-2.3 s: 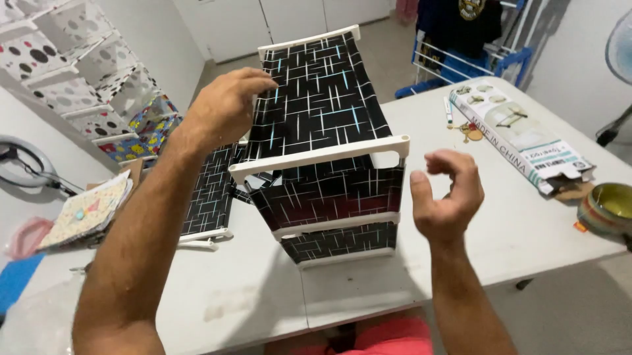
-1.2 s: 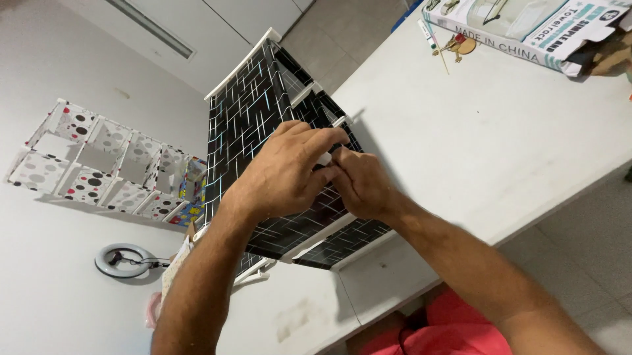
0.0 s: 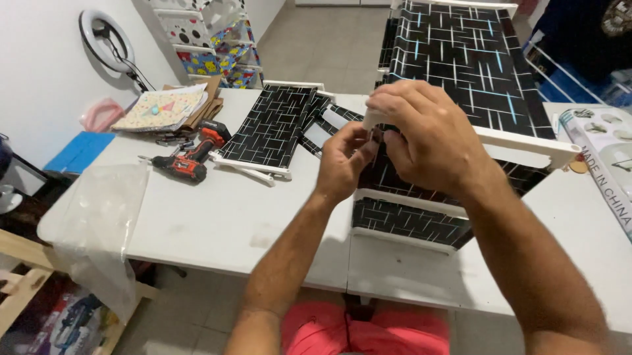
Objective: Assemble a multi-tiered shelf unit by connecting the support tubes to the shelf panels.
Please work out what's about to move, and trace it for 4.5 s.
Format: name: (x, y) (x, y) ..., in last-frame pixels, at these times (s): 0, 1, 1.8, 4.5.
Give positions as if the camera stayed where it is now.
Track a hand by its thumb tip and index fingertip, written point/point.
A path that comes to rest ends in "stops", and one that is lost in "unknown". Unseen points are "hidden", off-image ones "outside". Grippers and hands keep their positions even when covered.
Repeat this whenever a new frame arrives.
black patterned tiered shelf unit: (449, 138) (411, 148) (407, 149) (475, 128)
left hand: (377, 143)/(380, 137) (374, 148)/(379, 156) (370, 146)/(375, 159) (423, 144)/(431, 129)
right hand: (391, 133)/(371, 103) (389, 129)/(375, 124) (393, 130)/(379, 127) (522, 141)/(525, 123)

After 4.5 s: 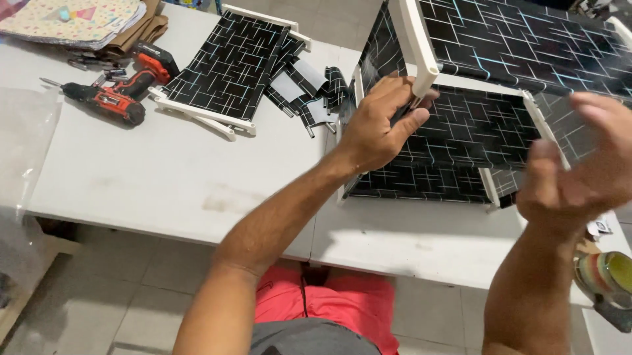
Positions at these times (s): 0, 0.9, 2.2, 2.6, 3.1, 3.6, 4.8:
black patterned tiered shelf unit: (484, 104) (456, 101) (442, 113) (439, 112) (445, 114) (443, 110) (432, 107)
left hand: (426, 114)/(434, 97) (428, 109)/(428, 108) (433, 100)/(415, 108) (432, 107)/(430, 100) (429, 105)/(426, 100) (431, 110)/(423, 111) (417, 113)/(415, 113)
right hand: (537, 126)/(545, 107) (434, 60)/(446, 79) (446, 97)/(437, 46) (462, 96)/(440, 56) (461, 99)/(439, 55) (464, 94)/(439, 49) (429, 127)/(424, 72)

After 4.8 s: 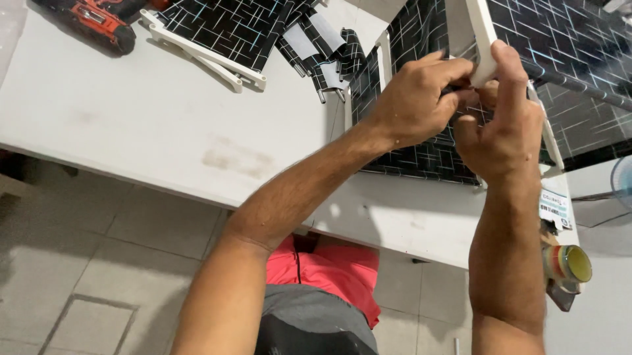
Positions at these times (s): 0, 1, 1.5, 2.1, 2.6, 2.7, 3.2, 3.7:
black patterned tiered shelf unit: (489, 89) (528, 139) (524, 139) (527, 136) (526, 144) (527, 141) (527, 145) (522, 145)
left hand: (469, 93)/(467, 92) (502, 86)/(507, 87) (491, 89)/(504, 76) (496, 95)/(499, 92) (501, 93)/(497, 92) (499, 95)/(495, 94) (496, 94)/(496, 93) (495, 101)/(501, 100)
right hand: (475, 109)/(499, 48) (611, 191)/(605, 177) (521, 68)/(501, 64) (539, 69)/(518, 68) (510, 83)/(513, 73) (513, 83)/(520, 77) (518, 76)/(517, 74) (481, 70)/(460, 47)

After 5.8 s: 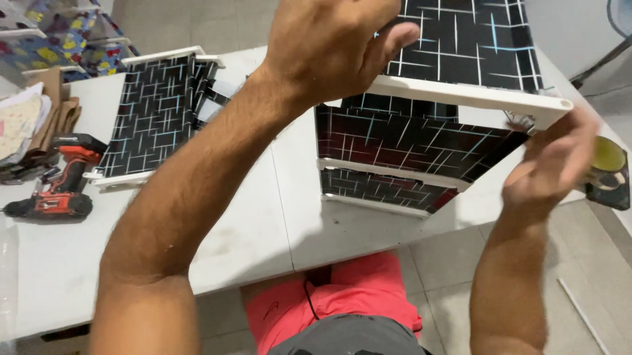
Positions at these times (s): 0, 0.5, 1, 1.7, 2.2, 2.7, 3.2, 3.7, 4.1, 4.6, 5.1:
black patterned tiered shelf unit: hidden (370, 100) (370, 107) (346, 119) (363, 134) (357, 122) (378, 102) (389, 92) (413, 71) stops
right hand: (559, 144)/(546, 104) (347, 249)/(350, 221) (535, 135)/(588, 99) (496, 140)/(526, 123) (509, 198)/(548, 194) (461, 165)/(470, 169) (467, 166)/(477, 162) (417, 179)/(420, 180) (364, 189)/(363, 174) (351, 201)/(354, 193) (353, 199)/(354, 192)

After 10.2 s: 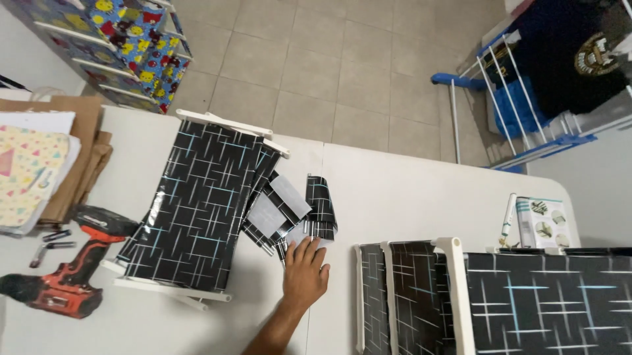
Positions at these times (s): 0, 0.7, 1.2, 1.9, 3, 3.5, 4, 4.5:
black patterned tiered shelf unit: (504, 301) (504, 301) (504, 301) outside outside stops
small black fabric side panel with tubes: (319, 207) (319, 207) (319, 207) (319, 207) (327, 202) (326, 207) (318, 205) (361, 234)
left hand: (327, 265)/(323, 250) (341, 345)/(336, 316) outside/(408, 336) outside (331, 230)/(341, 201) (321, 232)/(338, 200) (331, 210)/(329, 214) (372, 214)/(362, 219)

